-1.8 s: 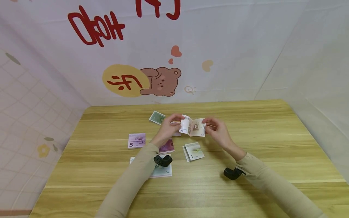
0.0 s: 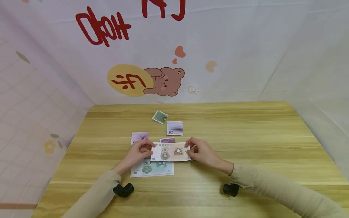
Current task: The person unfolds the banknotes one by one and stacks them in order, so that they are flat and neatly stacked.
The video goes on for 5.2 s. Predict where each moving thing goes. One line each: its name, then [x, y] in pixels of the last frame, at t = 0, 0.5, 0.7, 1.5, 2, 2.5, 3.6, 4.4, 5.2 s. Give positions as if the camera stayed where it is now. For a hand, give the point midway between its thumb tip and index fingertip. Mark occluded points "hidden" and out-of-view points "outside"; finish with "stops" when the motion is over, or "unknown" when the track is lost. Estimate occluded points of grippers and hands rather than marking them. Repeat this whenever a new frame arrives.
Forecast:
beige 20 banknote: [171, 152] [160, 160] [158, 163] [151, 166] stops
left hand: [153, 150] [143, 159] [140, 161] [136, 165] [136, 164] [136, 162] [162, 142] [167, 129] [166, 128]
right hand: [187, 152] [177, 157] [174, 160] [168, 163] [169, 163] [169, 160] [182, 137] [182, 133] [181, 134]

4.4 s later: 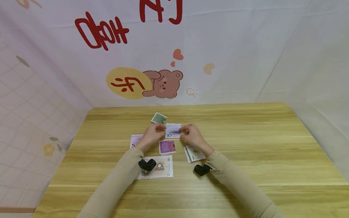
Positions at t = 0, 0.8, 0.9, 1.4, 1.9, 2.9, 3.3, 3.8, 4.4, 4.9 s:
blue 10 banknote: [173, 131] [173, 131] [173, 131] [174, 131] [174, 131] [176, 128] [175, 128] [176, 132] [172, 139] [165, 147]
left hand: [166, 131] [165, 130] [165, 129] [167, 127] [171, 128] [173, 127] [175, 127] [170, 131] [158, 137] [149, 145]
right hand: [181, 135] [180, 135] [180, 135] [180, 136] [180, 135] [176, 130] [177, 128] [184, 128] [187, 137] [181, 145]

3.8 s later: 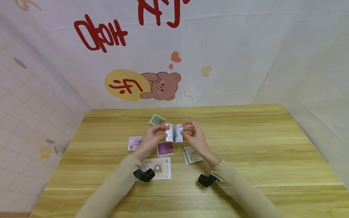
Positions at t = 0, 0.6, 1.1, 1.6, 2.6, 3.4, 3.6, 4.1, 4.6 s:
blue 10 banknote: [174, 133] [170, 140] [163, 148] [154, 159] [149, 168] stops
left hand: [168, 132] [156, 138] [147, 146] [138, 160] [134, 169] [122, 152] [120, 149] [122, 145] [125, 143]
right hand: [182, 129] [185, 138] [179, 147] [171, 158] [164, 164] [159, 161] [154, 156] [146, 148] [144, 146]

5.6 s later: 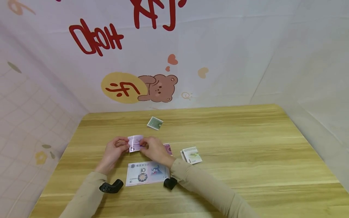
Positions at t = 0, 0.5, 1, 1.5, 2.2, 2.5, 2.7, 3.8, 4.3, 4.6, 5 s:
light purple 5 banknote: [136, 144] [139, 143] [147, 145] [150, 148] [150, 155] [149, 165] [149, 170] [150, 175] [146, 175] stops
left hand: [128, 143] [136, 142] [144, 143] [140, 145] [131, 155] [131, 165] [131, 170] [133, 175] [141, 169] [151, 167] [168, 167]
right hand: [139, 148] [139, 144] [147, 142] [159, 142] [163, 152] [162, 161] [162, 166] [161, 168] [166, 165] [175, 162] [189, 158]

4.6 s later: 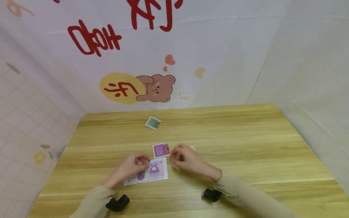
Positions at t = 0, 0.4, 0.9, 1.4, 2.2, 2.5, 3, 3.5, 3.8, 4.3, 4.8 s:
pale green 1 banknote: [193, 148] [193, 148] [188, 156] [190, 156] [191, 157] [192, 156] [191, 158] [189, 152] [188, 149] [184, 143] [174, 146]
left hand: [149, 165] [166, 166] [178, 158] [182, 154] [184, 155] [186, 156] [188, 157] [191, 149] [189, 147] [177, 142] [162, 146]
right hand: [172, 160] [186, 156] [197, 156] [198, 156] [197, 157] [197, 157] [195, 157] [190, 154] [191, 150] [194, 143] [189, 144]

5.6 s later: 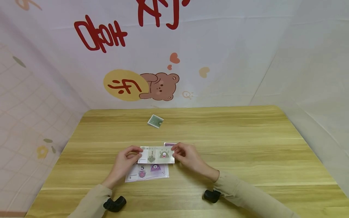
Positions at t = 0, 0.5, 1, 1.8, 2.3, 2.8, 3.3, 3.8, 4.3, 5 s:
pale green 1 banknote: [156, 155] [148, 164] [148, 168] [151, 167] stops
small magenta banknote: [170, 145] [170, 145] [170, 145] [170, 145] [173, 148] [175, 144] [175, 143] [178, 143] [181, 142] [185, 133]
left hand: [142, 154] [133, 164] [134, 168] [140, 159] [156, 152] [165, 144] [166, 141] [173, 140] [178, 141] [170, 135]
right hand: [172, 154] [164, 162] [163, 165] [171, 160] [177, 153] [179, 149] [179, 148] [178, 145] [182, 141] [197, 132]

